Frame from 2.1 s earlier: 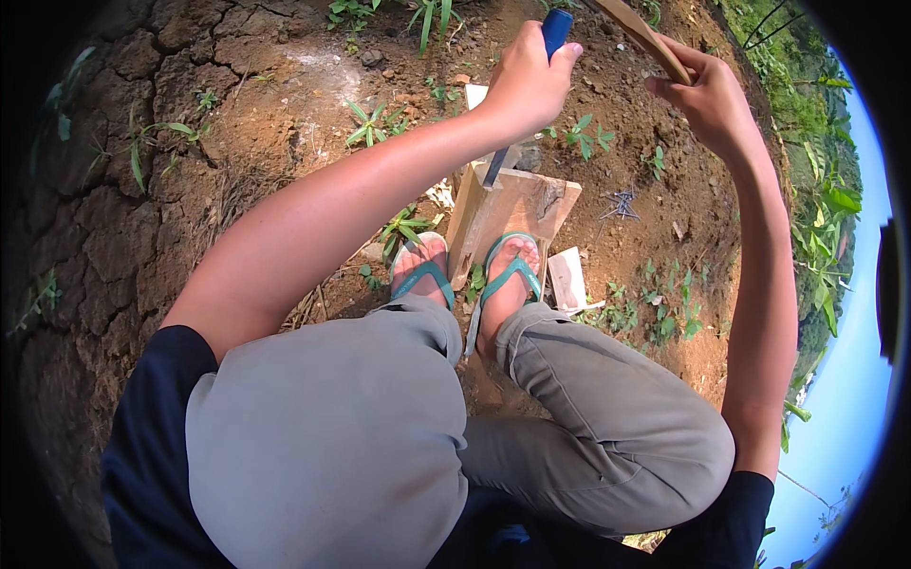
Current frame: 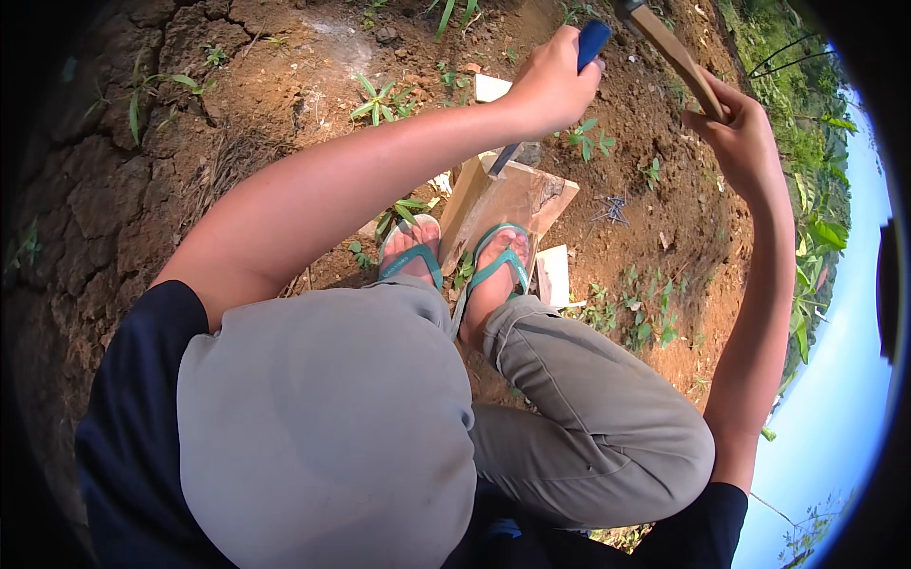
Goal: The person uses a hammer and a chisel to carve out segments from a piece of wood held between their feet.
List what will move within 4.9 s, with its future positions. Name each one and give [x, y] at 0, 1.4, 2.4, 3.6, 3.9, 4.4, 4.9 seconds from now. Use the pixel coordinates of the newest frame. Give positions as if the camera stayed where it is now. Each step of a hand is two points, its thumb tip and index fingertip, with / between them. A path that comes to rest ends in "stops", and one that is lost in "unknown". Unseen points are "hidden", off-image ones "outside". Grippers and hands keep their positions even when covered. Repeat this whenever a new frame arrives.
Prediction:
wooden-handled claw hammer: [686, 68] [708, 47] [694, 31] [707, 65] [667, 81] [660, 57] [661, 51]
left hand: [602, 64]/[579, 57] [586, 60]/[567, 56] [582, 58]/[564, 54] [588, 63]/[567, 60] [585, 58]/[564, 56] [577, 57]/[556, 54] [580, 64]/[564, 61]
right hand: [702, 95]/[706, 52] [702, 86]/[711, 47] [681, 64]/[693, 31] [692, 91]/[697, 52] [675, 107]/[674, 68] [674, 97]/[656, 58] [680, 72]/[673, 32]

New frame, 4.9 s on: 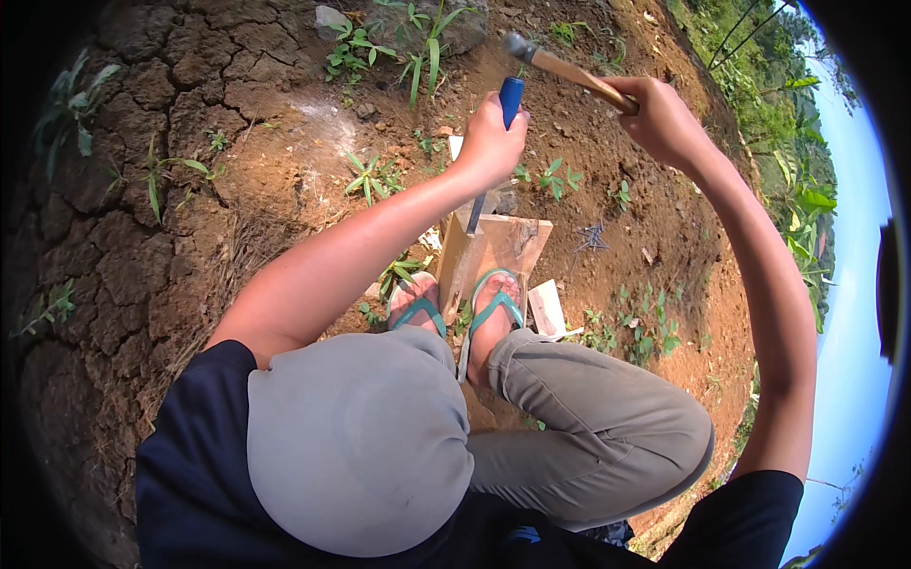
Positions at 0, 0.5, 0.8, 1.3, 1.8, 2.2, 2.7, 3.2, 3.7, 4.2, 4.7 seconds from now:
blue-handled chisel: [492, 155] [493, 158] [492, 158] [494, 158] [495, 161] [493, 160] [495, 162] [496, 164] [504, 168] stops
wooden-handled claw hammer: [595, 85] [590, 95] [589, 108] [598, 107] [598, 96] [606, 95] [596, 115] [640, 164] [571, 242] [572, 252] [570, 268]
left hand: [528, 117]/[515, 116] [526, 115]/[511, 115] [522, 114]/[507, 114] [529, 121]/[514, 120] [532, 122]/[518, 122] [528, 126]/[512, 131] [530, 129]/[514, 131] [541, 133]/[525, 135] [556, 111]/[542, 122] stops
right hand: [615, 100]/[603, 64] [611, 121]/[589, 87] [617, 131]/[593, 99] [617, 137]/[598, 104] [628, 119]/[602, 79] [617, 136]/[596, 93] [607, 137]/[593, 97] [619, 169]/[624, 143] [566, 262]/[570, 240] [575, 273]/[580, 263] [565, 286]/[566, 279]

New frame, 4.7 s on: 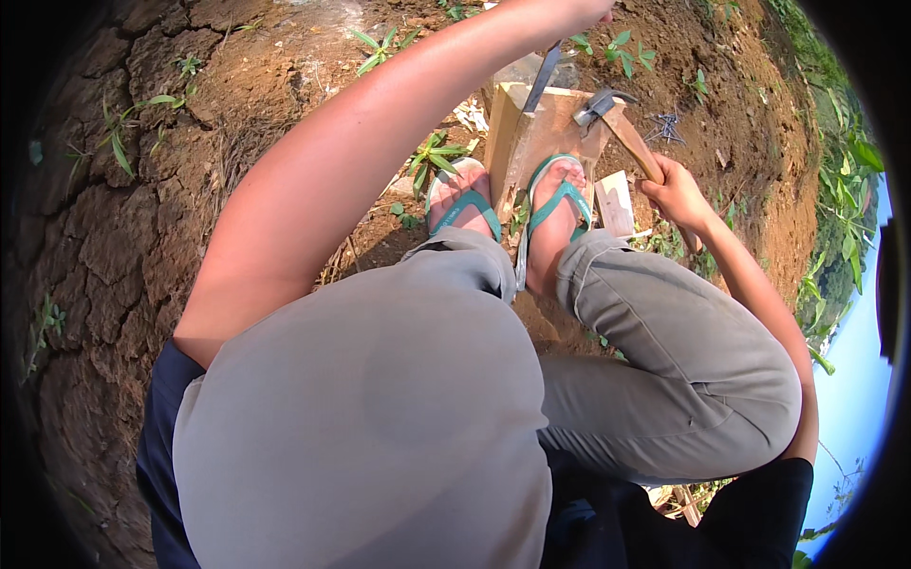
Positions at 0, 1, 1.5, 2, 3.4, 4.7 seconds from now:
blue-handled chisel: [565, 31] [550, 27] [543, 25] [540, 24] [526, 21] [505, 9]
wooden-handled claw hammer: [646, 161] [644, 164] [641, 158] [644, 157] [608, 10] [714, 119]
left hand: outside outside/[653, 0] outside outside outside outside
right hand: [640, 182]/[641, 174] [639, 187]/[636, 166] [637, 183]/[637, 167] [638, 180]/[638, 161] outside [661, 13]/[658, 13]

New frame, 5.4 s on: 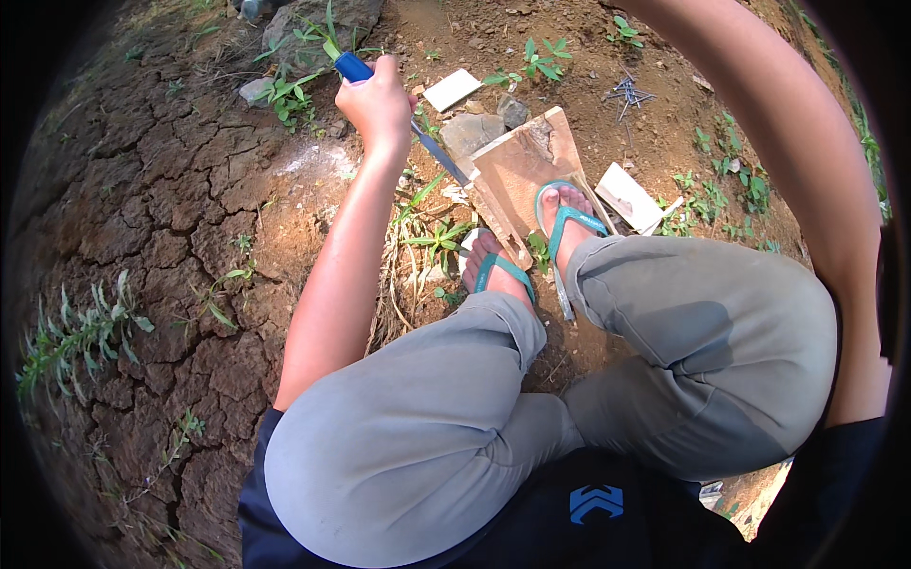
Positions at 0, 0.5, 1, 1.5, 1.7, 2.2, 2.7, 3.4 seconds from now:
blue-handled chisel: [406, 121] [411, 121] [417, 122] [442, 103] [444, 100] [451, 97] [453, 100] [444, 110]
wooden-handled claw hammer: [477, 31] [372, 28] [372, 35] outside outside outside outside [477, 14]
left hand: [391, 55]/[385, 69] [394, 58]/[396, 78] [399, 55]/[400, 75] [423, 46]/[429, 66] [424, 45]/[428, 60] [438, 45]/[438, 64] [441, 44]/[445, 61] [437, 57]/[443, 78]
right hand: outside outside [459, 8]/[445, 11] outside outside outside outside [531, 16]/[484, 4]

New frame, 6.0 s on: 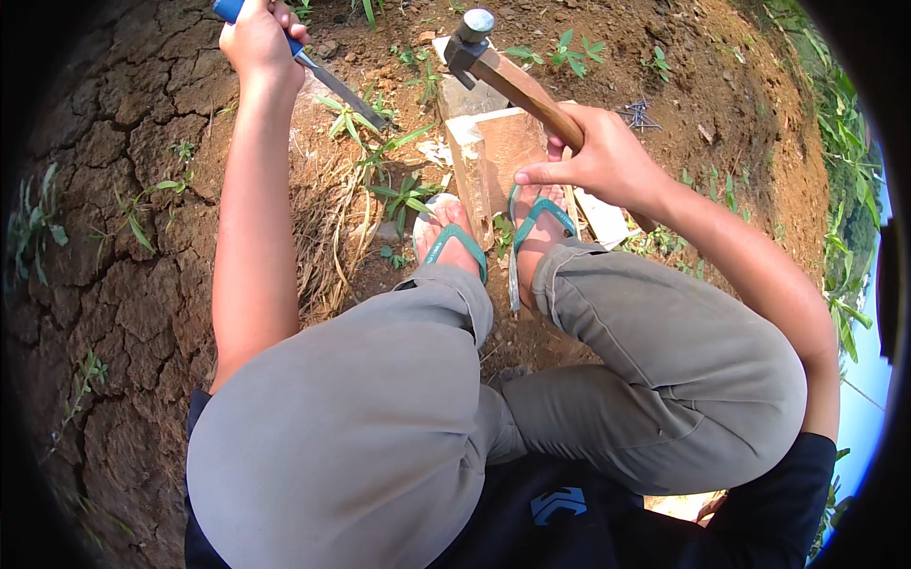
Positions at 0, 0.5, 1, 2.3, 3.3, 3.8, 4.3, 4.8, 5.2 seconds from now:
blue-handled chisel: [299, 55] [282, 60] [285, 67] [405, 152] [455, 198] [459, 186] [459, 179] [463, 179] [470, 190]
wooden-handled claw hammer: [548, 111] [516, 127] [547, 152] [567, 172] [554, 146] [567, 82] [552, 105] [548, 116] [558, 117]
thin wood strip: [494, 192] [501, 198] [507, 228] [515, 229] [510, 229] [507, 238] stops
left hand: outside/[262, 10] outside/[238, 14] outside/[251, 1] [386, 53]/[386, 93] [468, 145]/[458, 167] [477, 135]/[470, 151] [475, 132]/[471, 150] [480, 137]/[474, 150] [494, 150]/[486, 160]
right hand: [520, 175]/[560, 148] [497, 178]/[522, 162] [537, 207]/[548, 183] [560, 213]/[568, 188] [523, 210]/[547, 182] [597, 109]/[543, 41] [594, 126]/[532, 75] [607, 145]/[541, 89] [594, 139]/[547, 85]

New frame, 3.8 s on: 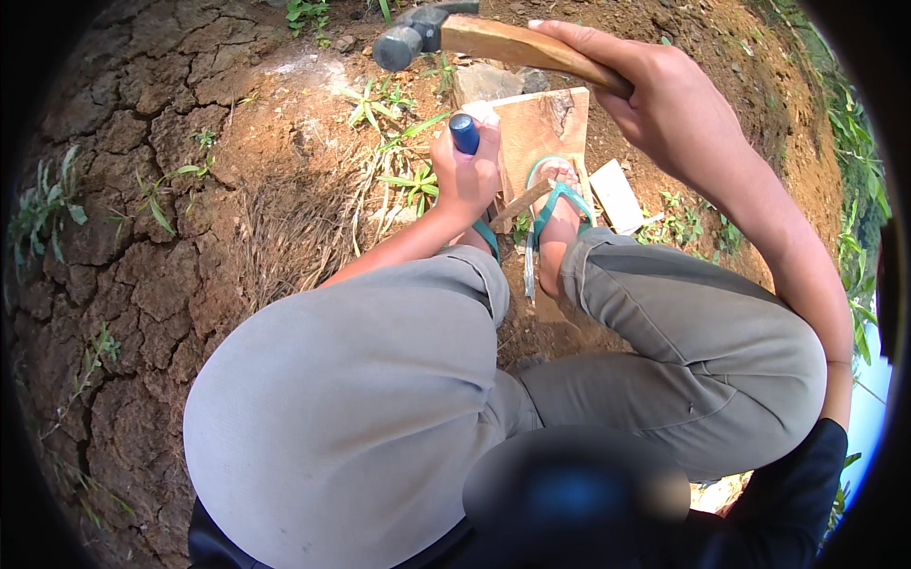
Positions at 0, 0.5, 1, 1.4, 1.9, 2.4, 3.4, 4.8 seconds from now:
blue-handled chisel: [474, 168] [474, 163] [477, 162] [485, 173] [418, 147] [398, 142] [441, 129] [474, 166]
wooden-handled claw hammer: [569, 60] [557, 82] [555, 95] [563, 93] [590, 150] [619, 140] [674, 116] [646, 90]
L-shaped joined wooden boards: [534, 142] [534, 142] [534, 142] [534, 142] [534, 142] [534, 142] [534, 142] [557, 140]
thin wood strip: [524, 201] [524, 201] [524, 201] [524, 201] [542, 218] [566, 229] [657, 200] [657, 200]
left hand: [490, 119]/[484, 135] [488, 117]/[485, 135] [493, 121]/[488, 135] [507, 134]/[500, 144] [408, 83]/[413, 114] [373, 73]/[382, 104] [490, 150]/[451, 133] [514, 212]/[513, 96]
right hand: [600, 84]/[544, 23] [599, 101]/[536, 55] [613, 121]/[547, 69] [598, 112]/[550, 62] [567, 202]/[590, 186] [634, 197]/[644, 169] [657, 145]/[678, 138] [617, 140]/[630, 104]

